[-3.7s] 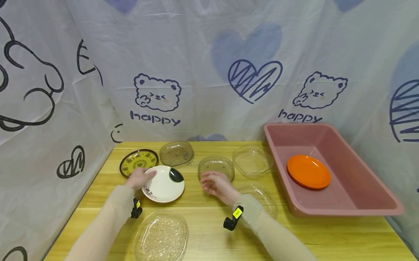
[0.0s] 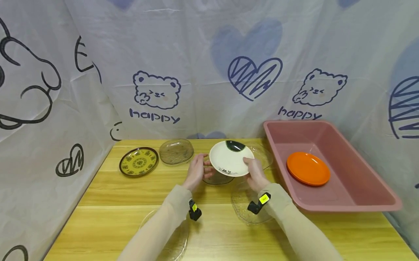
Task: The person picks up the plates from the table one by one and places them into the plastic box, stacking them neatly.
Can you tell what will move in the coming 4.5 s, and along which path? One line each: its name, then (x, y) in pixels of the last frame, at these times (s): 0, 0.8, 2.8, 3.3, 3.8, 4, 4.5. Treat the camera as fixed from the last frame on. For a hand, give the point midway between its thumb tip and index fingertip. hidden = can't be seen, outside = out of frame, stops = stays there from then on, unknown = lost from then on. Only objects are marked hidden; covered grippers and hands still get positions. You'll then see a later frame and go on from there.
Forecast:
white plate with black patch: (232, 158) (255, 139) hidden hidden (315, 156) (315, 157) (314, 161)
left hand: (204, 154) (225, 150) (281, 177) stops
right hand: (239, 157) (263, 139) unknown

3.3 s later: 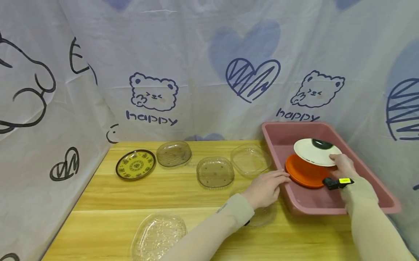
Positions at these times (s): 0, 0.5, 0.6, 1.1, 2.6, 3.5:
white plate with black patch: hidden (314, 158) (313, 159) (312, 163) (307, 168) (306, 168)

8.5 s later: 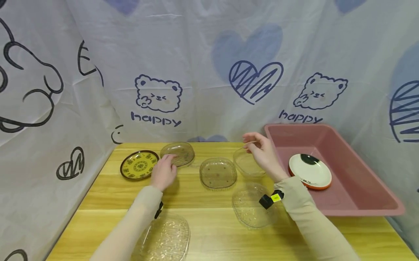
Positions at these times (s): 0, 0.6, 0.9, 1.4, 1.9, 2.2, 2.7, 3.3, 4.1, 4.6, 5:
yellow patterned plate with brown rim: (140, 165) (140, 165) (140, 165) (141, 165) (140, 166) (141, 168) (143, 175) (146, 178) stops
left hand: (176, 158) (150, 157) (142, 161) (141, 168) (137, 168) (138, 169) (138, 172) (140, 171) (135, 177) (134, 177) (133, 171)
right hand: (243, 140) (221, 154) (216, 160) (212, 164) (212, 166) (211, 167) (209, 169) (206, 171) stops

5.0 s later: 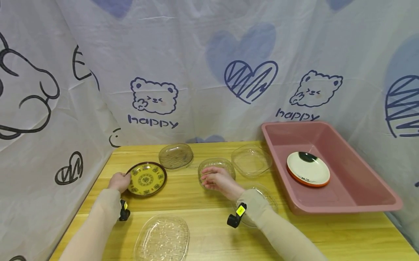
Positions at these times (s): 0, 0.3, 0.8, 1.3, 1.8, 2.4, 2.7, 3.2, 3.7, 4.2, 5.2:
yellow patterned plate with brown rim: (146, 179) (146, 178) (145, 179) (142, 180) (142, 174) (156, 165) (173, 162) (196, 162) (211, 165) (215, 165) (220, 167)
left hand: (131, 173) (132, 171) (132, 172) (130, 172) (130, 169) (145, 161) (162, 157) (184, 155) (198, 158) (200, 157) (206, 160)
right hand: (202, 173) (200, 175) (196, 177) (196, 178) (198, 178) (206, 173) (213, 169) (223, 162) (228, 159) (230, 157) (229, 162)

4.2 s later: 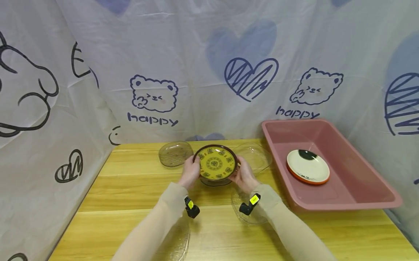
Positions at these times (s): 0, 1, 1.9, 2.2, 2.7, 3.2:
yellow patterned plate with brown rim: (215, 163) (220, 165) (230, 157) (237, 151) (255, 140) (274, 138)
left hand: (200, 156) (206, 158) (206, 153) (210, 153) (221, 150) (241, 153)
right hand: (230, 155) (229, 160) (238, 154) (245, 149) (262, 139) (279, 137)

